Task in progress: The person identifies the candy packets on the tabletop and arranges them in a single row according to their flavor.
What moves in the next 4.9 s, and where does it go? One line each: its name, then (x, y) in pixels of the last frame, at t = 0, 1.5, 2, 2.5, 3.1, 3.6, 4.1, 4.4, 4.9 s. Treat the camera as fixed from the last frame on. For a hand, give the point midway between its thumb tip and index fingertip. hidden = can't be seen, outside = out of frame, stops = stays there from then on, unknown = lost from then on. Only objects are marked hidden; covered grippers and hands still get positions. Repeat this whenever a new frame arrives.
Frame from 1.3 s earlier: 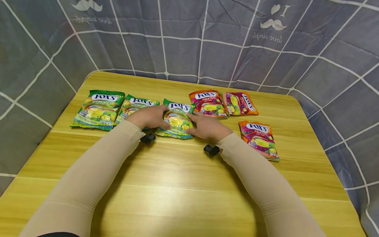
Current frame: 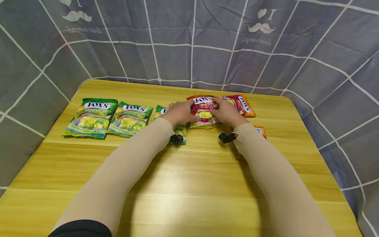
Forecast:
orange and magenta Fox's Fruits candy packet: (204, 111) (209, 128) stops
left hand: (195, 110) (198, 130) (198, 129) unknown
right hand: (209, 105) (214, 128) stops

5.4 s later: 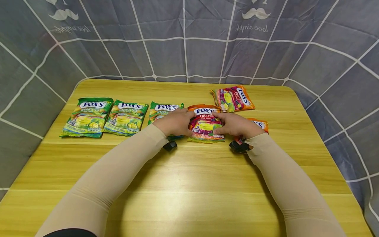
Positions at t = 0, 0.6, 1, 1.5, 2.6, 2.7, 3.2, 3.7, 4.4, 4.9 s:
orange and magenta Fox's Fruits candy packet: (205, 123) (205, 123) (205, 123) (205, 123) (198, 118) stops
orange and magenta Fox's Fruits candy packet: (259, 126) (259, 126) (259, 126) (259, 126) (251, 138) (251, 137) (249, 128) (241, 119) stops
left hand: (194, 125) (194, 125) (194, 125) (194, 126) (238, 133) (240, 135) (241, 131) (233, 122) stops
right hand: (210, 121) (210, 121) (210, 121) (211, 120) (255, 133) (256, 136) (254, 131) (247, 120) (246, 125) (246, 125)

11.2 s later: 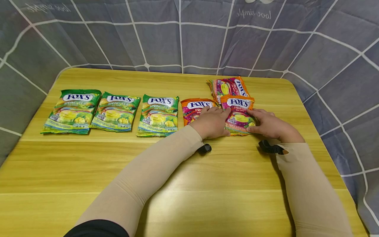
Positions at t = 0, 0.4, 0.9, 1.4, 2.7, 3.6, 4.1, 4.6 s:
left hand: (229, 121) (230, 121) (230, 121) (230, 122) (217, 94) (220, 90) (218, 88) (220, 83)
right hand: (245, 119) (245, 119) (244, 120) (243, 122) (233, 87) (234, 87) (237, 83) (236, 78)

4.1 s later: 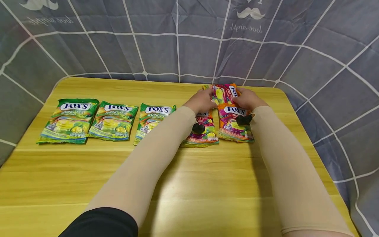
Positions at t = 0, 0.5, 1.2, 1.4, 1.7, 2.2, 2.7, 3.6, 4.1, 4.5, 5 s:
orange and magenta Fox's Fruits candy packet: (223, 93) (224, 91) (251, 96) (263, 108) (265, 119) (267, 124) stops
left hand: (214, 97) (215, 92) (237, 94) (249, 110) (255, 125) (257, 134) (261, 130) stops
right hand: (232, 92) (231, 87) (256, 82) (261, 94) (262, 106) (263, 114) (266, 121) (271, 123) stops

